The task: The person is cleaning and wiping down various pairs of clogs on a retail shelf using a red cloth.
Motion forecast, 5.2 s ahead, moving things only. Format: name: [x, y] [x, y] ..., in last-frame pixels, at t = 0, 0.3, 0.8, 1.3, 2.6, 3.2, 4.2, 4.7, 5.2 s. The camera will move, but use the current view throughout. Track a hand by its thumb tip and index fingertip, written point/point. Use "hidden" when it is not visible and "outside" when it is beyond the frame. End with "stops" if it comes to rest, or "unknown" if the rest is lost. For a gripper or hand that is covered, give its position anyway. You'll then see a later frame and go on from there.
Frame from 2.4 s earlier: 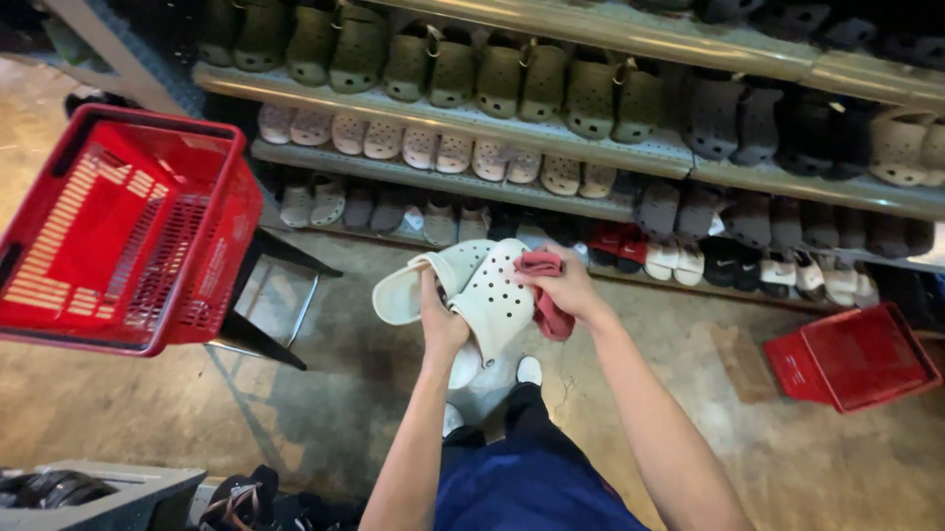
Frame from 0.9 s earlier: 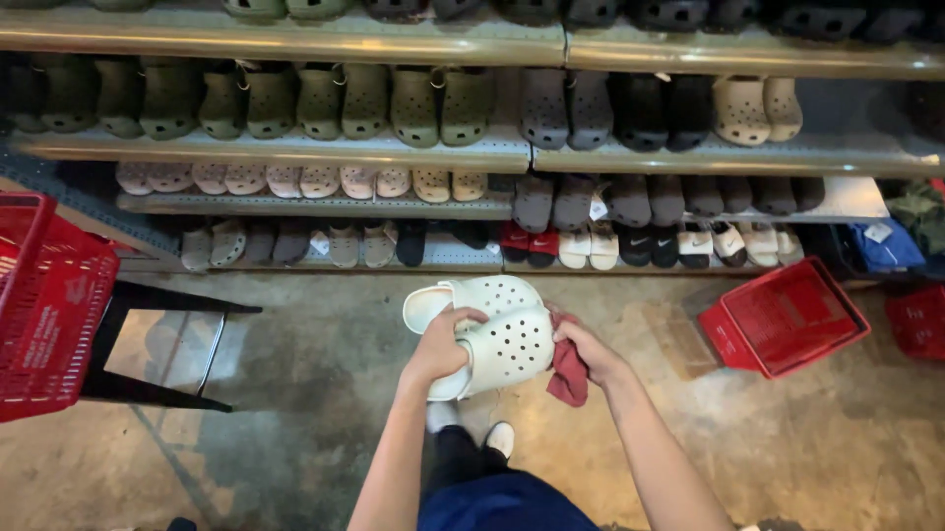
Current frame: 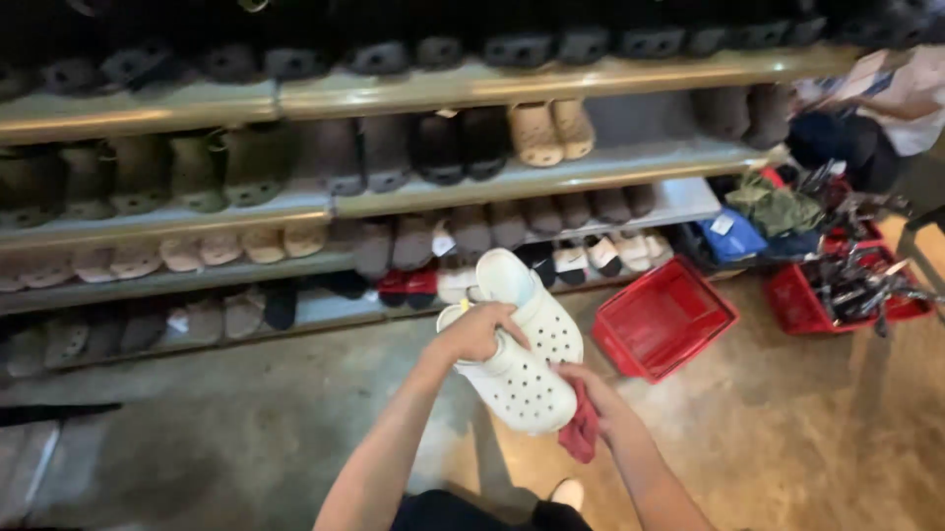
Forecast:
pair of cream-white clogs: [517, 345] [571, 342] [626, 286] [683, 214] [679, 151] [655, 140] [638, 155] stops
red cloth: [580, 425] [635, 408] [680, 360] [696, 295] [706, 178] [694, 192] [597, 324] [564, 388] [540, 386]
left hand: [490, 340]/[529, 344] [548, 329]/[578, 338] [582, 275]/[576, 264] [698, 223]/[667, 208] [684, 189]/[646, 154] [656, 172]/[641, 145] [580, 316]/[578, 313] [534, 372]/[531, 363] [521, 418]/[515, 415]
right hand: [558, 368]/[547, 372] [604, 359]/[593, 351] [649, 297]/[645, 281] [690, 235]/[685, 229] [696, 185]/[709, 159] [678, 174]/[674, 143] [613, 312]/[581, 288] [576, 384]/[562, 364] [549, 345]/[537, 339]

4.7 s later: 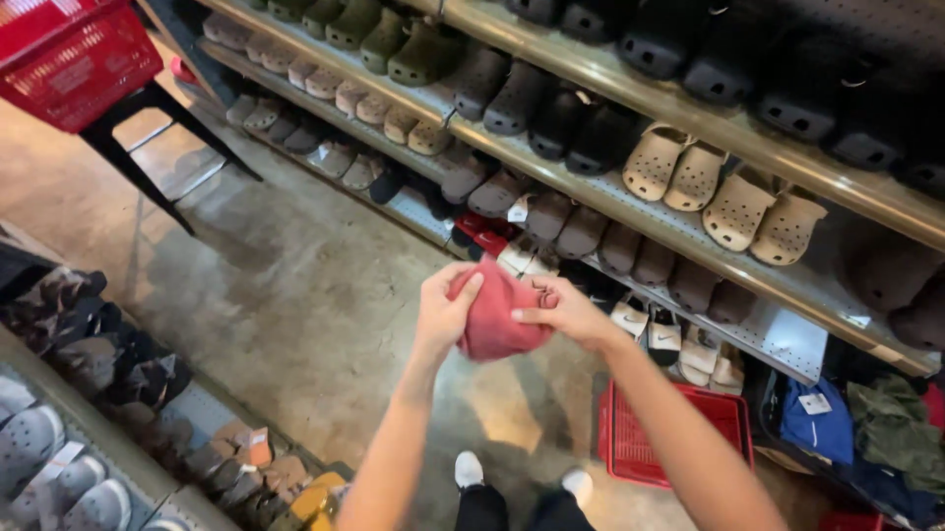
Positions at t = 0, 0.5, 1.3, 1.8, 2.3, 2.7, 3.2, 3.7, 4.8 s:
red cloth: [498, 313] [481, 296] [523, 304] [514, 307] [562, 312] [657, 346] outside outside [915, 343]
pair of gray-brown clogs: [904, 292] [904, 292] [904, 292] [904, 292] [904, 292] [904, 292] [904, 292] [873, 296] [870, 299]
left hand: [481, 277]/[485, 271] [445, 298]/[445, 297] [481, 292]/[480, 285] [492, 317]/[491, 293] [530, 308]/[538, 276] [620, 349]/[638, 312] [848, 378]/[859, 366] [868, 306]/[833, 289] [898, 306]/[860, 314]
right hand: [512, 320]/[514, 300] [512, 275]/[512, 270] [559, 297]/[542, 290] [547, 295]/[518, 294] [587, 312]/[574, 307] [701, 354]/[674, 333] outside outside [941, 323]/outside

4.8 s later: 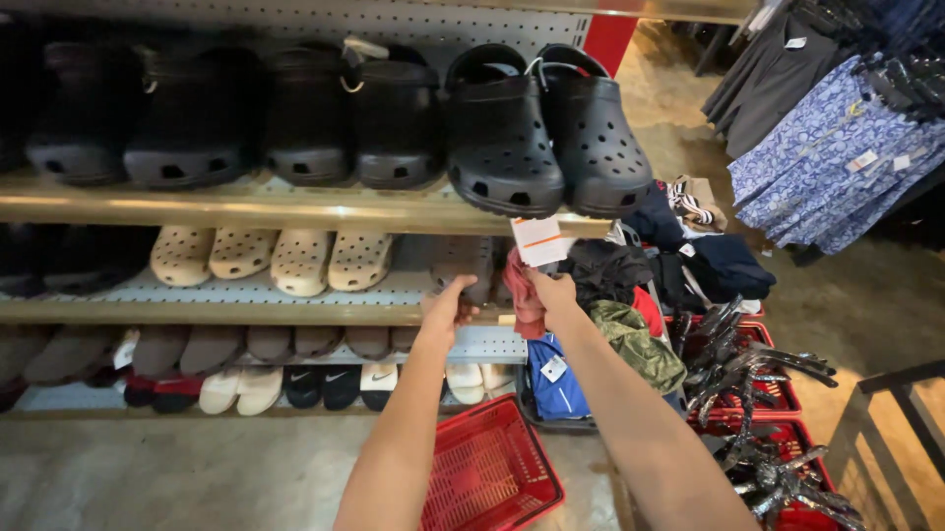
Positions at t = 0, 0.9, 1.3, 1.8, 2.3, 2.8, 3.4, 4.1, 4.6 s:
red cloth: [524, 294] [378, 512] outside outside outside outside outside outside outside
pair of gray-brown clogs: [487, 268] [261, 464] outside outside outside outside outside outside outside
left hand: [474, 278]/[465, 294] outside outside outside outside outside outside outside outside
right hand: [524, 271]/[549, 277] [364, 505]/[372, 442] outside outside outside outside outside outside outside

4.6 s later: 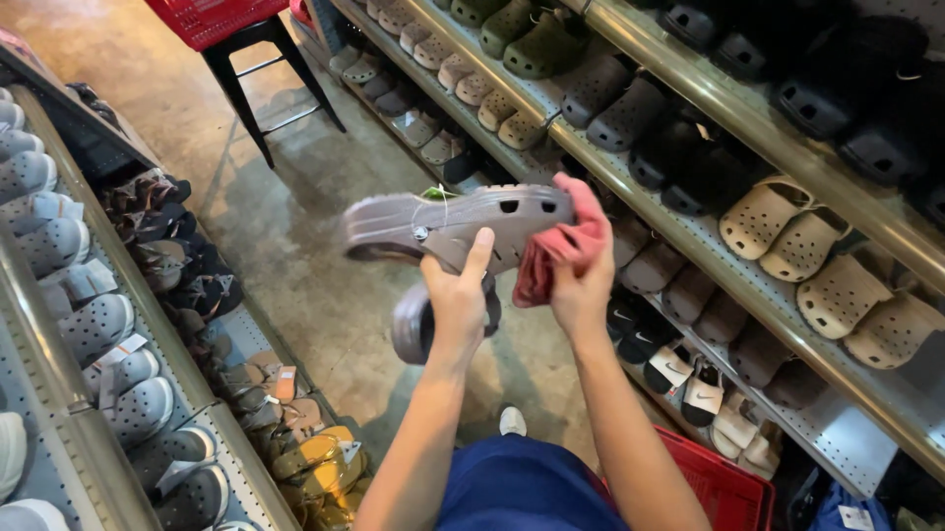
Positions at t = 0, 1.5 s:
red cloth: [560, 248] [483, 244]
left hand: [491, 240]/[465, 237] [470, 263]/[474, 256]
right hand: [546, 222]/[566, 199] [498, 264]/[473, 249]

